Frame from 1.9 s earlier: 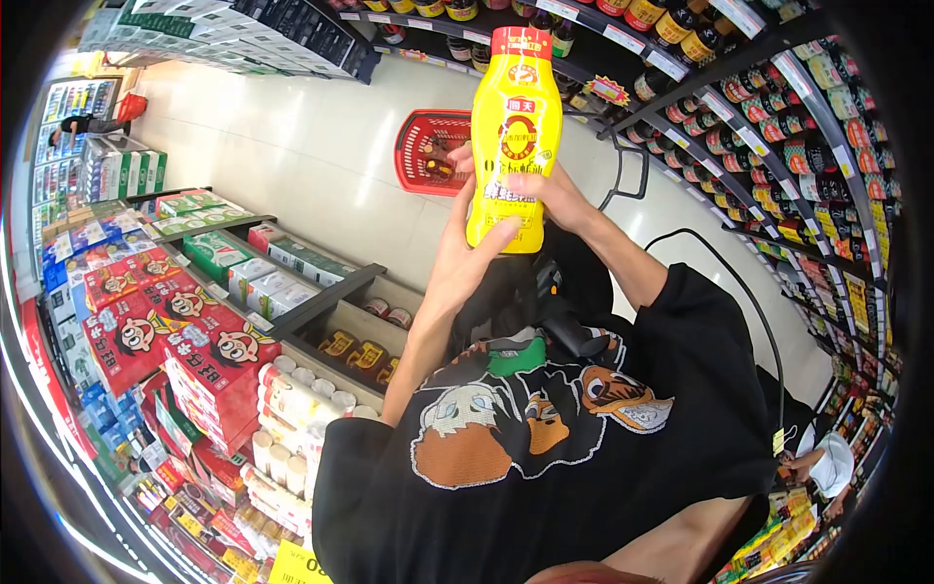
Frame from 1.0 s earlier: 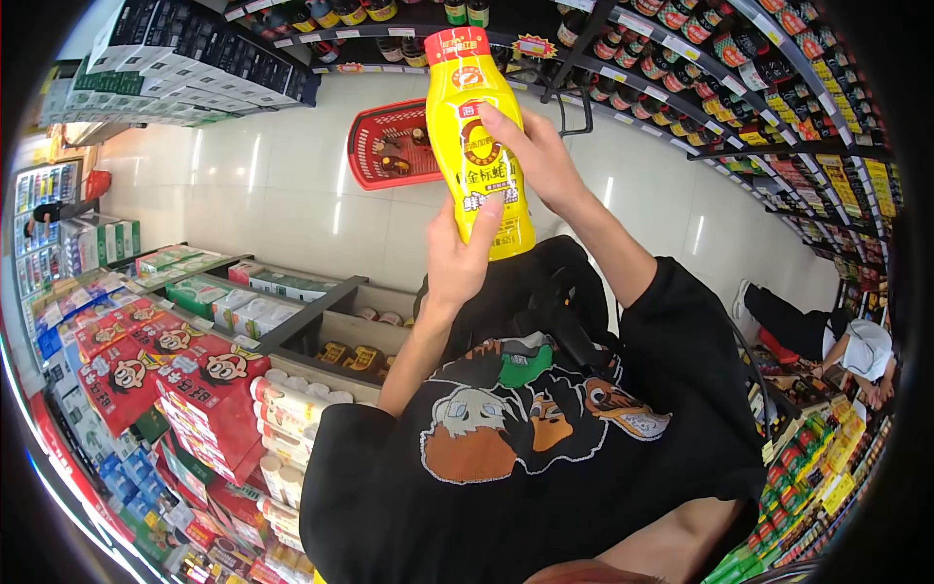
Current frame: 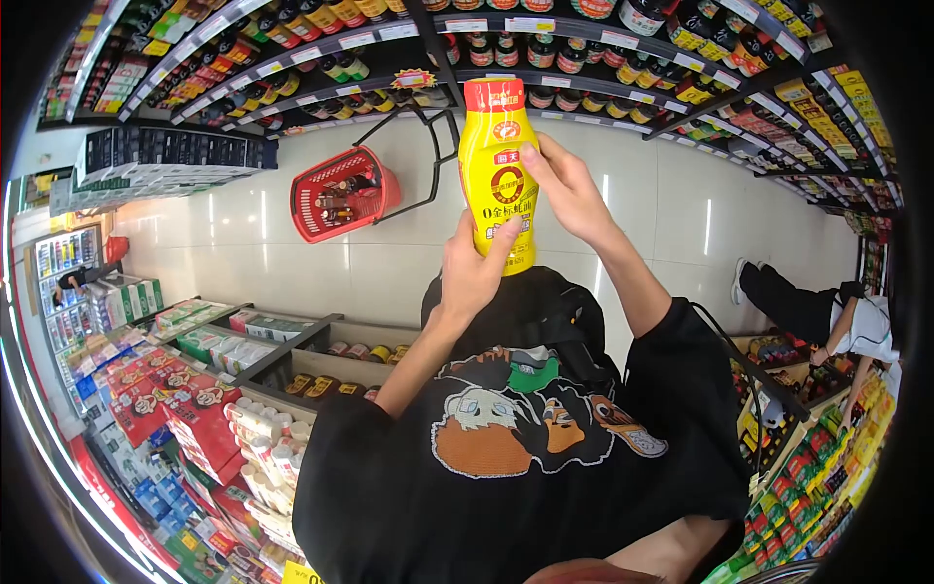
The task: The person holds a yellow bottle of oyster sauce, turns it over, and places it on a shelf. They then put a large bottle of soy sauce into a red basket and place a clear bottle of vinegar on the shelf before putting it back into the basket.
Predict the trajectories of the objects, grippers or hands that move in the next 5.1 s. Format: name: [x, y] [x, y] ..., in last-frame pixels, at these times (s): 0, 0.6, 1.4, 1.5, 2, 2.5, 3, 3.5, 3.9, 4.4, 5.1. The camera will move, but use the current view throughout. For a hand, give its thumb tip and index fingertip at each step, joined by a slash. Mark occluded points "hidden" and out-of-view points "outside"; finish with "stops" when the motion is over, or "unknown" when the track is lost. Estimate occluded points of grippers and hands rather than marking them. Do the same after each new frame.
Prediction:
yellow oyster sauce bottle: [498, 177] [560, 47] [741, 78] [756, 91] [793, 155] [816, 180] [809, 139] [793, 95] [788, 81] [783, 79] [780, 76]
left hand: [513, 222]/[504, 213] [571, 108]/[546, 99] [740, 111]/[717, 101] [753, 122]/[731, 113] [787, 207]/[763, 187] [801, 225]/[784, 206] [800, 169]/[782, 158] [776, 120]/[770, 118] [778, 99]/[766, 94] [778, 96]/[753, 86] [789, 93]/[759, 69]
right hand: [519, 154]/[504, 143] [566, 55]/[559, 14] [736, 60]/[711, 38] [750, 70]/[726, 47] [795, 130]/[772, 106] [822, 160]/[799, 130] [815, 133]/[801, 108] [799, 93]/[792, 75] [793, 81]/[783, 68] [788, 81]/[781, 68] [771, 77]/[770, 58]

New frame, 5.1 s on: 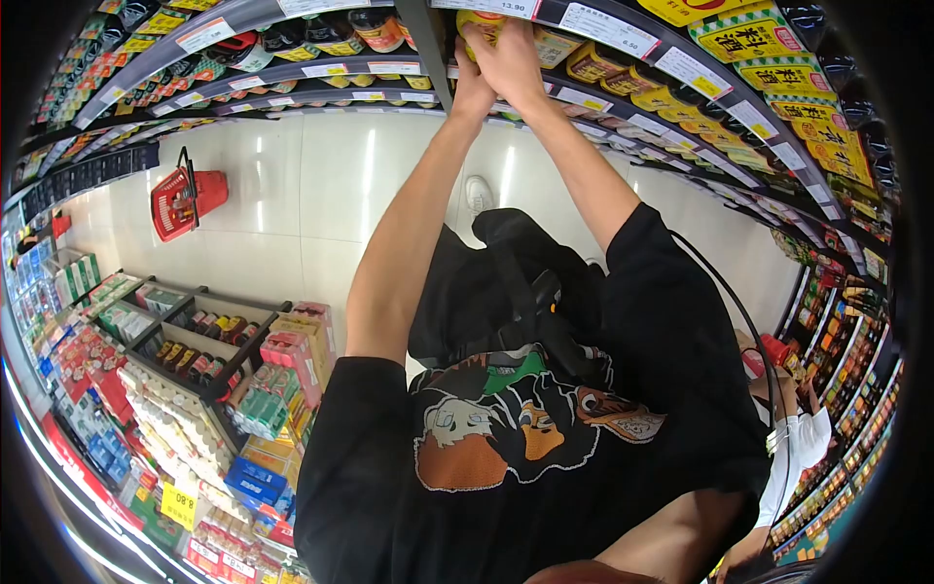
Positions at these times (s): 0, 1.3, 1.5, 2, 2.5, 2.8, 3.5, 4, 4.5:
left hand: [513, 55]/[457, 30] [499, 54]/[461, 34] [494, 66]/[457, 52] [364, 233]/[375, 226] [248, 296]/[249, 286] [186, 311]/[187, 305] [113, 293]/[113, 287] [91, 294]/[96, 287] [85, 286]/[88, 280]
right hand: [464, 38]/outside [522, 59]/[538, 67] [520, 74]/[539, 72] [402, 192]/[393, 190] [221, 270]/[225, 271] [167, 299]/[174, 301] [103, 282]/[109, 284] [87, 289]/[91, 289] [81, 280]/[85, 280]

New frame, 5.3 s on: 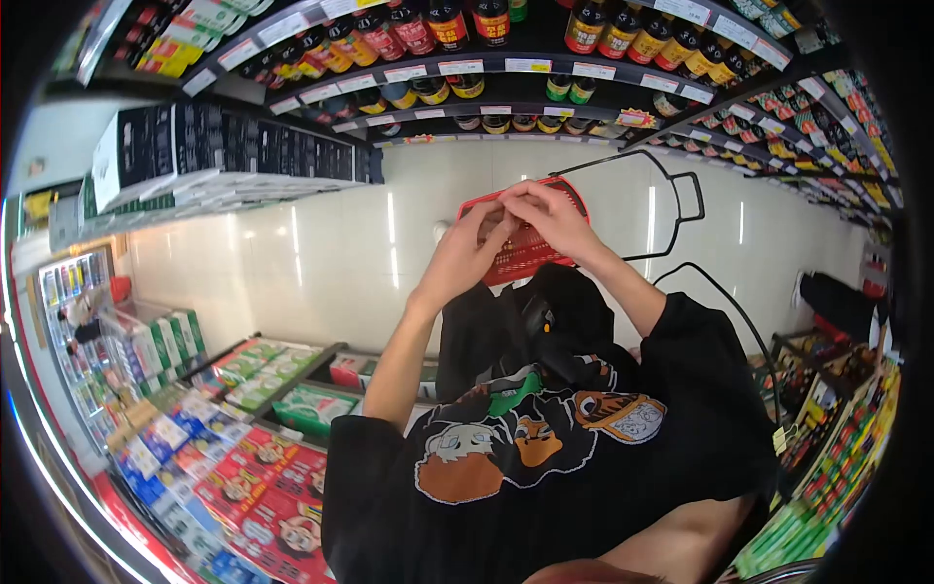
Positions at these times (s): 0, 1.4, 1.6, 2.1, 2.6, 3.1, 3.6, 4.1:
bottle with green label: [517, 9] hidden hidden hidden hidden hidden [530, 36] [526, 34]
left hand: [508, 225]/[507, 204] [455, 9]/outside [456, 10]/outside [465, 45]/[449, 17] [480, 48]/[476, 11] [488, 31]/outside stops
right hand: [510, 202]/[501, 202] [474, 27]/[508, 10] [476, 29]/[510, 10] [505, 39]/[521, 18] [513, 22]/[541, 4] [505, 10]/[517, 0] [519, 18]/[554, 5] [520, 32]/[547, 15]

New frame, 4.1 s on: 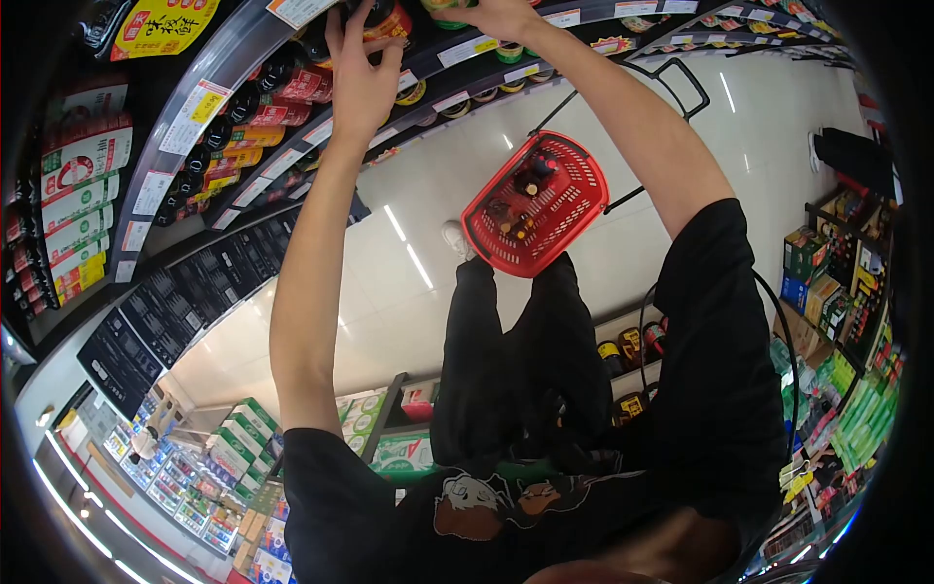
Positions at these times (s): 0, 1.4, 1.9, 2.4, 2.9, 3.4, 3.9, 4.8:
large soy sauce jug with red handle: [528, 181] [528, 181] [528, 181] [528, 181] [528, 181] [528, 181] [529, 179] [530, 207]

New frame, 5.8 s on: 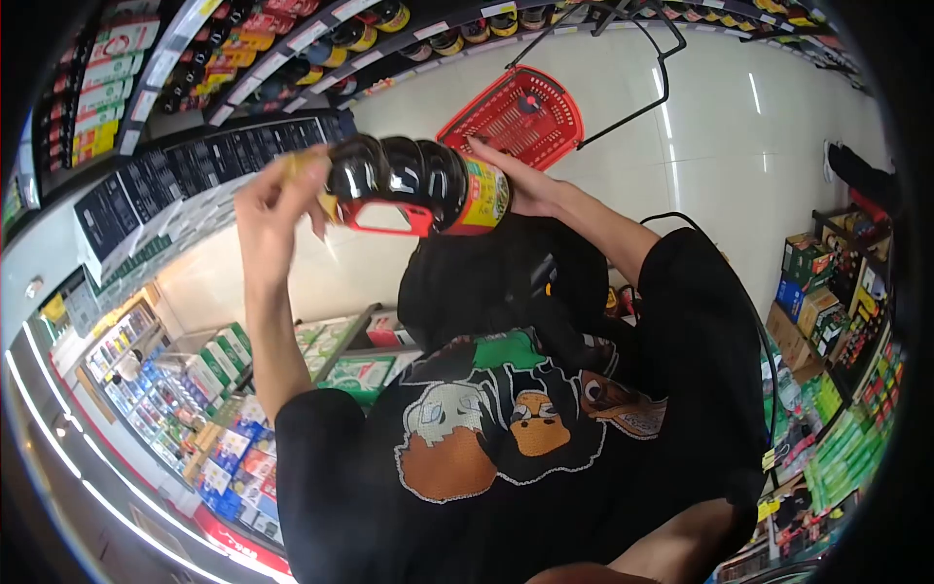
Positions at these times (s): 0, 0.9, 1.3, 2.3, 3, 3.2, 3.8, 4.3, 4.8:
large soy sauce jug with red handle: [413, 187] [470, 164] [467, 107] [375, 20] outside outside outside [315, 67] [127, 113]
left hand: [321, 166]/[327, 153] [320, 65]/[354, 61] [335, 87]/[374, 91] [371, 33]/[343, 47] [389, 19]/[368, 2] outside outside [313, 80]/[307, 88] [141, 198]/[127, 154]
right hand: [476, 141]/[447, 167] [534, 133]/[484, 162] [567, 109]/[513, 120] [426, 43]/[393, 60] outside outside outside [373, 41]/[349, 96] [188, 30]/[186, 55]

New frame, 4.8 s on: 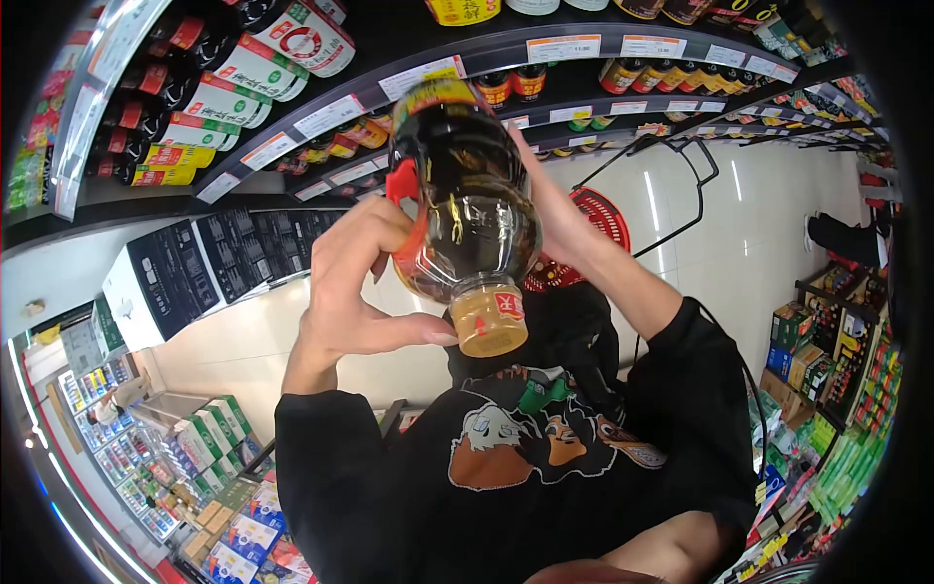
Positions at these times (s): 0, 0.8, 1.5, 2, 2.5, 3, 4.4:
large soy sauce jug with red handle: [461, 201] [372, 52] [366, 13] [365, 12] [362, 16] [378, 94] [531, 276]
left hand: [458, 330]/[410, 252] [366, 127]/[324, 77] [316, 22]/[312, 8] outside [302, 2]/outside [377, 139]/[344, 118] [311, 36]/[317, 4]
right hand: [508, 124]/[445, 138] [444, 8]/[387, 67] outside/[386, 50] outside/[391, 50] [438, 2]/[392, 55] [473, 108]/[423, 142] [502, 199]/[459, 216]

